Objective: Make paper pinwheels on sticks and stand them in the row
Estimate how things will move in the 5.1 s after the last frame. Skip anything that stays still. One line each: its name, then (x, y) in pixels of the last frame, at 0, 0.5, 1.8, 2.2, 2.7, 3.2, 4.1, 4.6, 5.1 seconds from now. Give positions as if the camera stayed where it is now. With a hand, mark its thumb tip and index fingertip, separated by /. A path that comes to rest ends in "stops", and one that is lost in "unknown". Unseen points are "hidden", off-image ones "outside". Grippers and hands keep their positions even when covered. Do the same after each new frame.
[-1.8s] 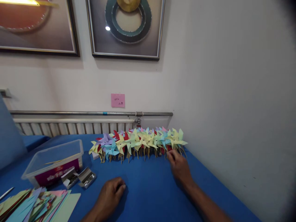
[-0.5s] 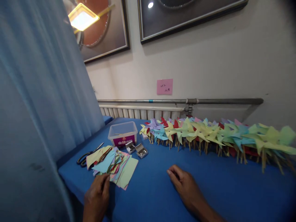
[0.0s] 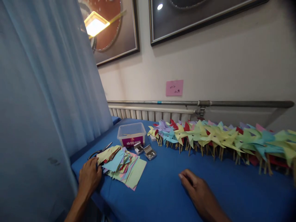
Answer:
pale yellow pinwheel paper: (106, 154) (107, 154) (167, 161) (191, 162) (190, 165) (192, 165) (194, 168) (194, 169) (192, 165)
left hand: (98, 164)/(98, 158) (102, 161)/(104, 160) (160, 151)/(156, 154) (182, 153)/(178, 157) (186, 160)/(181, 162) (186, 159)/(182, 162) (182, 165)/(190, 169) (182, 165)/(193, 168) (189, 163)/(185, 165)
right hand: (178, 173)/(183, 184) (178, 173)/(184, 184) (187, 162)/(182, 168) (204, 157)/(189, 156) (196, 160)/(191, 160) (193, 163)/(189, 160) (192, 162)/(187, 164) (192, 164)/(187, 163) (191, 164)/(188, 161)

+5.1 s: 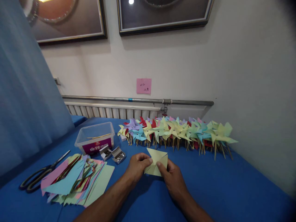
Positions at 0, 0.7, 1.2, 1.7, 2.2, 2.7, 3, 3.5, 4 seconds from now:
pale yellow pinwheel paper: (156, 162) (154, 165) (154, 165) (155, 167) (155, 170) stops
left hand: (154, 159)/(151, 162) (156, 163)/(149, 166) (156, 163)/(150, 165) (155, 165)/(150, 167) (155, 167)/(150, 167) (155, 167)/(150, 168) (155, 166)/(150, 167) (156, 165)/(150, 168) (157, 164)/(151, 168)
right hand: (156, 160)/(154, 157) (154, 161)/(151, 159) (153, 161)/(151, 158) (162, 155)/(157, 158) (160, 158)/(158, 165) (154, 162)/(157, 162) stops

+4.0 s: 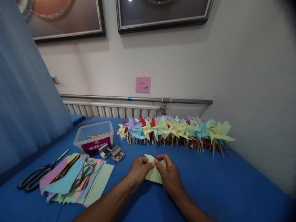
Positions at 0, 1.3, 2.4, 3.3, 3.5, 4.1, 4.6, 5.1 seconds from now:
pale yellow pinwheel paper: (154, 169) (154, 168) (148, 162) (152, 165) stops
left hand: (156, 162)/(150, 166) (155, 164)/(152, 166) (149, 157)/(145, 158) (154, 161)/(148, 164) stops

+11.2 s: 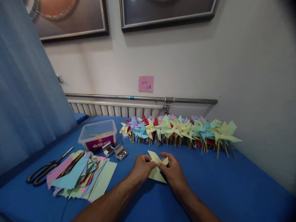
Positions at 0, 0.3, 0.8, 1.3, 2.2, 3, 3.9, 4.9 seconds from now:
pale yellow pinwheel paper: (157, 165) (156, 165) (156, 165) (150, 159) (152, 157) (154, 159) (156, 162) (157, 161)
left hand: (158, 163)/(153, 164) (158, 163)/(153, 164) (157, 164)/(153, 163) (151, 156)/(146, 156) (153, 157)/(150, 157) (155, 158)/(152, 159) (157, 163)/(154, 163) (158, 162)/(153, 164)
right hand: (158, 161)/(160, 154) (158, 161)/(159, 153) (157, 162)/(158, 152) (153, 170)/(150, 161) (156, 158)/(157, 166) (156, 159)/(159, 166) (155, 159)/(154, 157) (156, 160)/(154, 159)

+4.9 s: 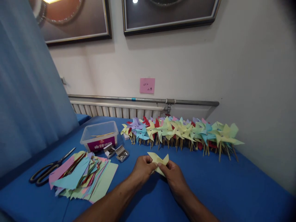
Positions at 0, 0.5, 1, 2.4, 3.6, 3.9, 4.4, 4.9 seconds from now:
small metal pin: hidden hidden hidden hidden hidden hidden (141, 172) (146, 168)
left hand: (159, 164)/(154, 166) (122, 152)/(122, 154) (124, 153)/(124, 155) (137, 166)/(138, 167) (140, 174)/(143, 179) (139, 171)/(141, 175) (137, 168)/(139, 171) (139, 174)/(142, 177)

